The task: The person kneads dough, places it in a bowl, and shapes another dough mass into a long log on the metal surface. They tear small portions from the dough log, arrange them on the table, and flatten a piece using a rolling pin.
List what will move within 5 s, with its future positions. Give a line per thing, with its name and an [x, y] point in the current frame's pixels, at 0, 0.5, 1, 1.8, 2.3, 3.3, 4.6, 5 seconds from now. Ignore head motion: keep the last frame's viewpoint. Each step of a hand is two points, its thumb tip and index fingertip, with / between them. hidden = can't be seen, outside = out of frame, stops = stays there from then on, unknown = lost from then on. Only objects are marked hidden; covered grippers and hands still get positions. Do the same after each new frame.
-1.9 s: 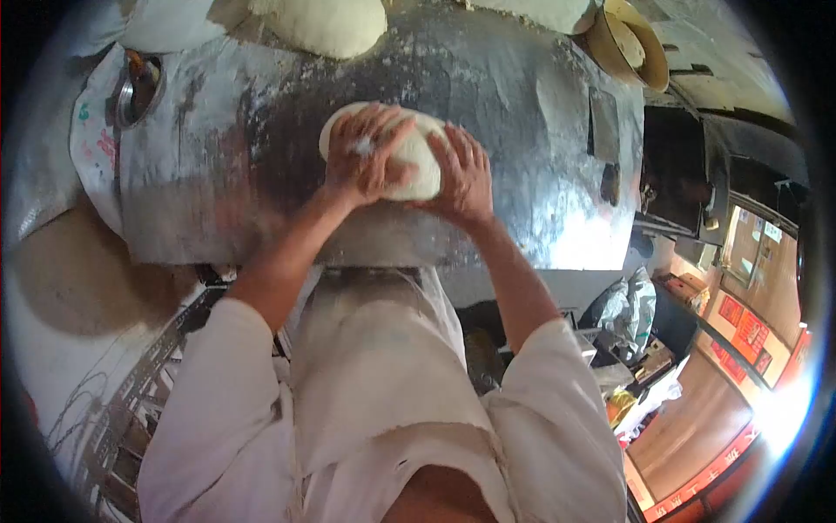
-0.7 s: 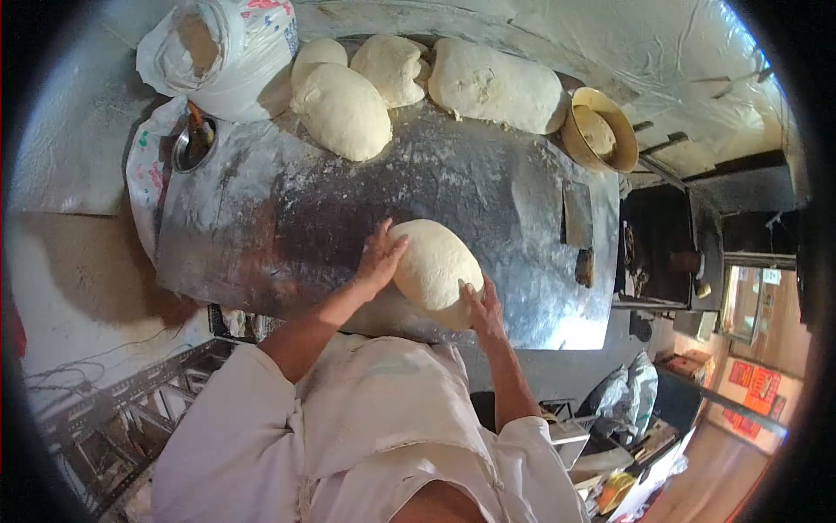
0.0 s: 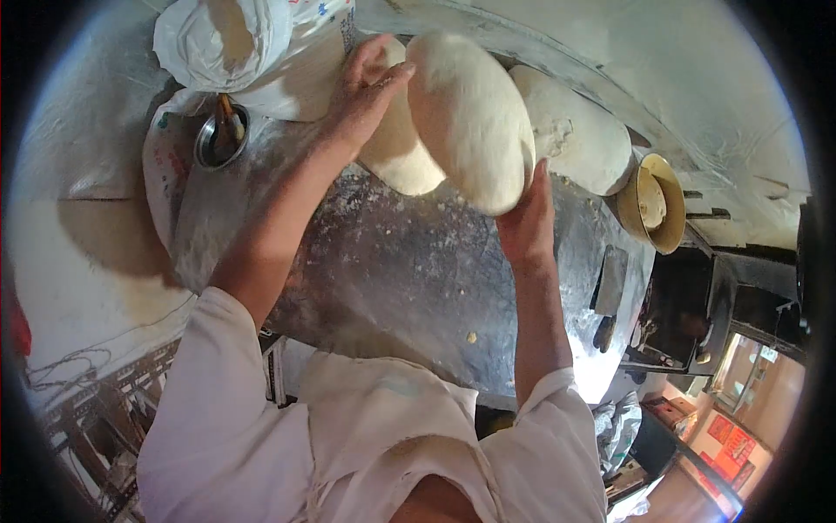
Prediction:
smooth oval dough ball: [470, 120] [435, 70] stops
large dough piece shaped into a log: [396, 150] [399, 131] [416, 150] [420, 243] [472, 332] [386, 264] stops
left hand: [407, 73]/[387, 48] [367, 119]/[357, 121] [449, 146]/[447, 135] [402, 238]/[392, 193] [458, 349]/[453, 309] [296, 238]/[312, 225] unknown
right hand: [546, 161]/[508, 144] [405, 159]/[455, 139] [433, 184]/[435, 174] [440, 247]/[465, 227] [495, 347]/[512, 331] [378, 349]/[389, 329] unknown

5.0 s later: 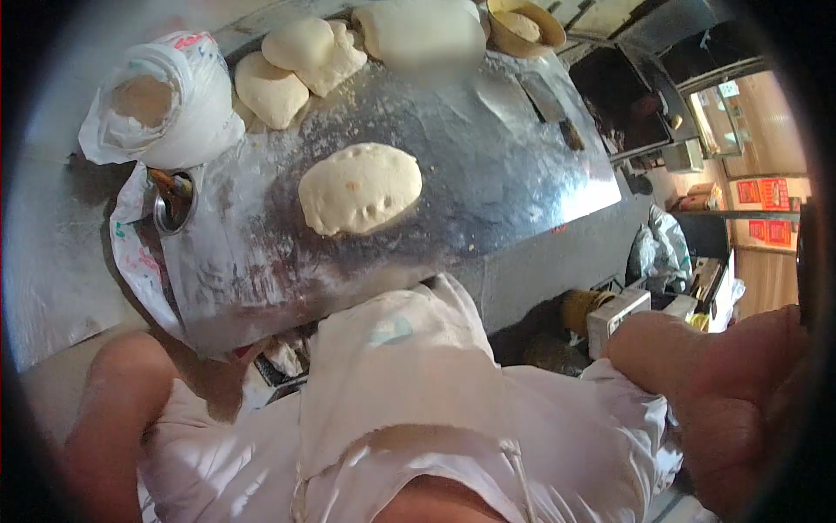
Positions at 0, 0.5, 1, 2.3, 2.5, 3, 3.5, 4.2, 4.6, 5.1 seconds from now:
cleaver with wooden handle: [549, 109] [549, 109] [549, 109] [549, 109] [549, 109] [549, 109] [547, 106] [539, 128] [487, 135] [359, 182]

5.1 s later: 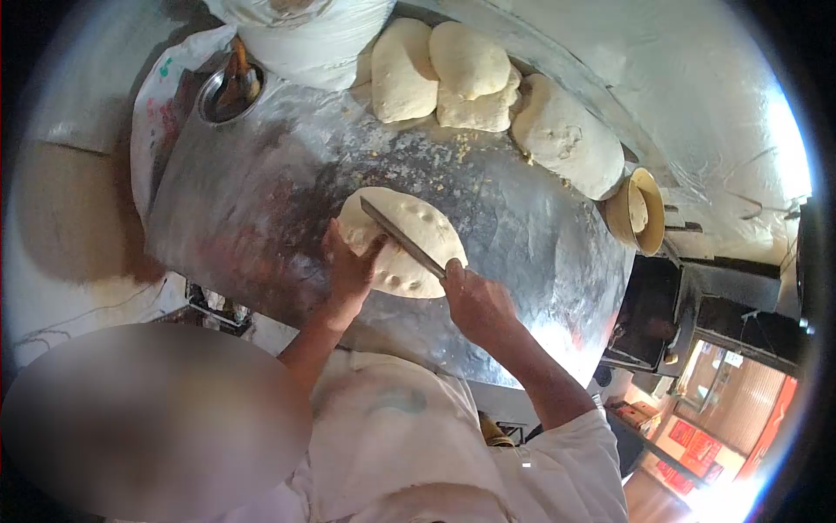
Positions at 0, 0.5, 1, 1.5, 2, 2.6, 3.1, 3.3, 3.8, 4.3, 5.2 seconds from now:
large dough piece shaped into a log: [402, 241] [400, 233] [401, 240] [415, 228] [415, 228] [396, 255] [404, 243] [404, 243] [404, 243] [395, 273] [408, 225]
dimpled half piece of dough: hidden hidden hidden [389, 282] [440, 315] [511, 158] [511, 158] [511, 159] [436, 136] stops
cleaver with wooden handle: [406, 241] [368, 217] [416, 248] [436, 273] [570, 326] [600, 284] [600, 284] [600, 284] [590, 286] [595, 151] [595, 151]
left hand: [379, 234]/[335, 218] [371, 252]/[339, 223] [371, 276]/[339, 246] [374, 327]/[344, 276] [452, 337]/[470, 281] [433, 290]/[433, 253] [472, 215]/[464, 175] [485, 182]/[493, 134] [398, 155]/[421, 117] [422, 307]/[418, 257] [442, 227]/[416, 196]
right hand: [447, 281]/[456, 276] [399, 254]/[399, 235] [450, 278]/[457, 271] [493, 327]/[502, 320] [575, 352]/[576, 356] [561, 353]/[578, 351] [512, 298]/[528, 271] [587, 320]/[607, 313] [558, 329]/[562, 323] [596, 254]/[611, 244] [538, 335]/[558, 340]

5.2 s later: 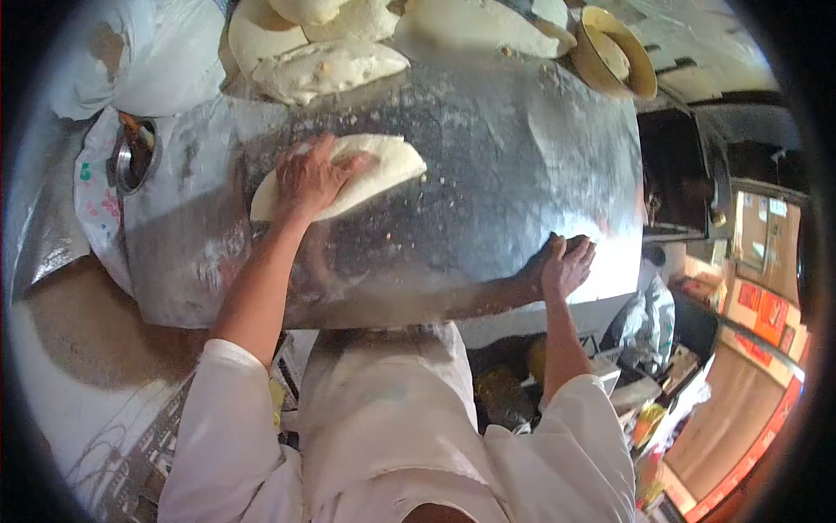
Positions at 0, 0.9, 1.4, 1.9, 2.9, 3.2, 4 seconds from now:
large dough piece shaped into a log: [340, 175] [369, 206] [372, 257] [374, 167] [381, 212] [386, 228] [388, 205]
left hand: [364, 160]/[329, 143] [366, 234]/[384, 208] [407, 307]/[395, 247] [403, 128]/[384, 92] [347, 262]/[345, 229] [413, 238]/[412, 198] [402, 243]/[403, 178]
right hand: [555, 235]/[582, 233] [504, 234]/[526, 207] [369, 288]/[376, 247] [361, 153]/[362, 107] [425, 239]/[438, 207] [373, 237]/[382, 199] [403, 240]/[421, 178]

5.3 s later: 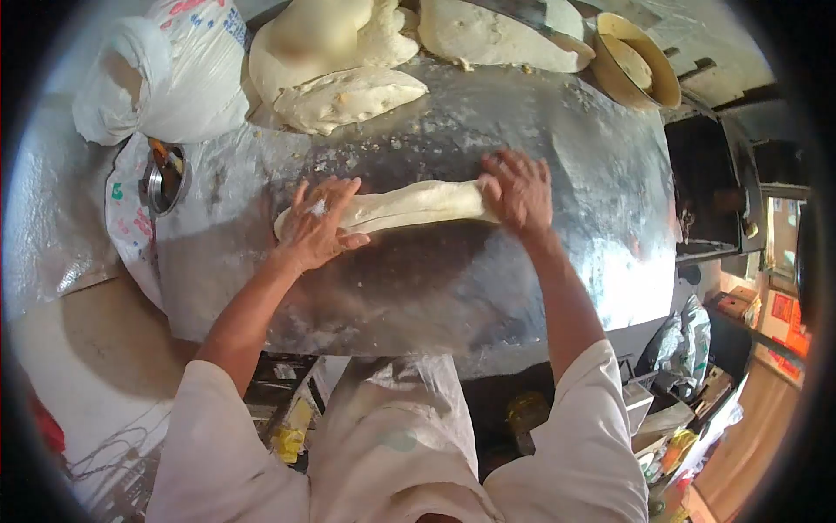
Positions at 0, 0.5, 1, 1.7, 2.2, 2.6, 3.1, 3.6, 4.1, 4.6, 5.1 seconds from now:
large dough piece shaped into a log: [408, 205] [418, 200] [416, 254] [320, 152] [327, 166] [293, 257] [318, 283] [502, 234] [530, 192] [534, 183] [532, 215]
left hand: [368, 239]/[357, 183] [465, 182]/[450, 135] [438, 325]/[426, 273] [270, 172]/[252, 133] [277, 163]/[266, 134] [267, 284]/[249, 246] [283, 295]/[263, 251] [452, 264]/[454, 214] [572, 180]/[559, 137] [565, 188]/[537, 135] [536, 240]/[526, 184]
right hand: [486, 180]/[498, 147] [486, 197]/[504, 168] [485, 308]/[488, 276] [362, 171]/[360, 136] [344, 194]/[364, 151] [322, 251]/[321, 201] [354, 304]/[334, 268] [582, 264]/[583, 227] [564, 160]/[566, 130] [570, 176]/[575, 139] [577, 230]/[582, 183]

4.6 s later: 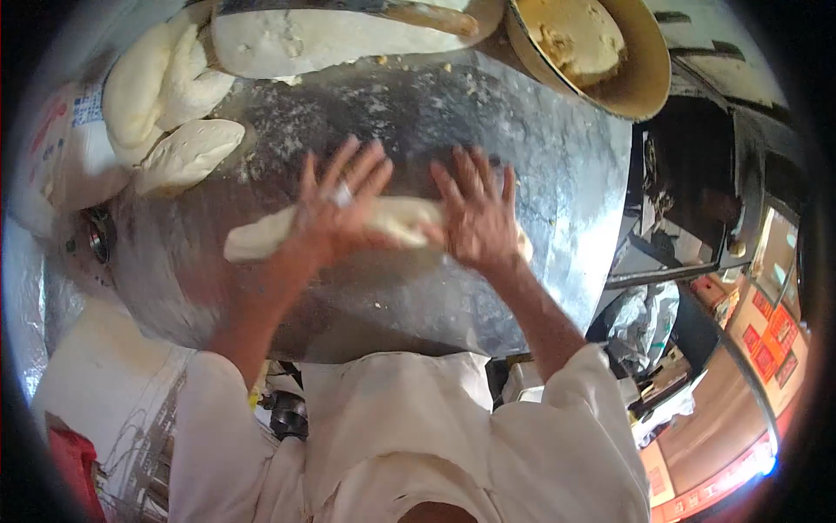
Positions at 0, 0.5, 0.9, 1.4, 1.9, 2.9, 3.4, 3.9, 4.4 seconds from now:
large dough piece shaped into a log: [381, 222] [380, 256] [380, 238] [393, 174] [383, 268] [372, 150] [378, 149] [364, 262] [351, 291]
left hand: [401, 247]/[382, 163] [367, 300]/[360, 235] [353, 290]/[339, 236] [324, 204]/[318, 144] [324, 320]/[334, 302] [395, 155]/[381, 112] [419, 145]/[415, 79] [370, 340]/[375, 316] [312, 331]/[295, 303]
right hand: [416, 227]/[441, 164] [423, 288]/[434, 234] [347, 279]/[372, 219] [374, 137]/[426, 91] [518, 324]/[556, 327] [406, 157]/[418, 99] [397, 126]/[429, 75] [448, 341]/[456, 321] [431, 332]/[445, 307]

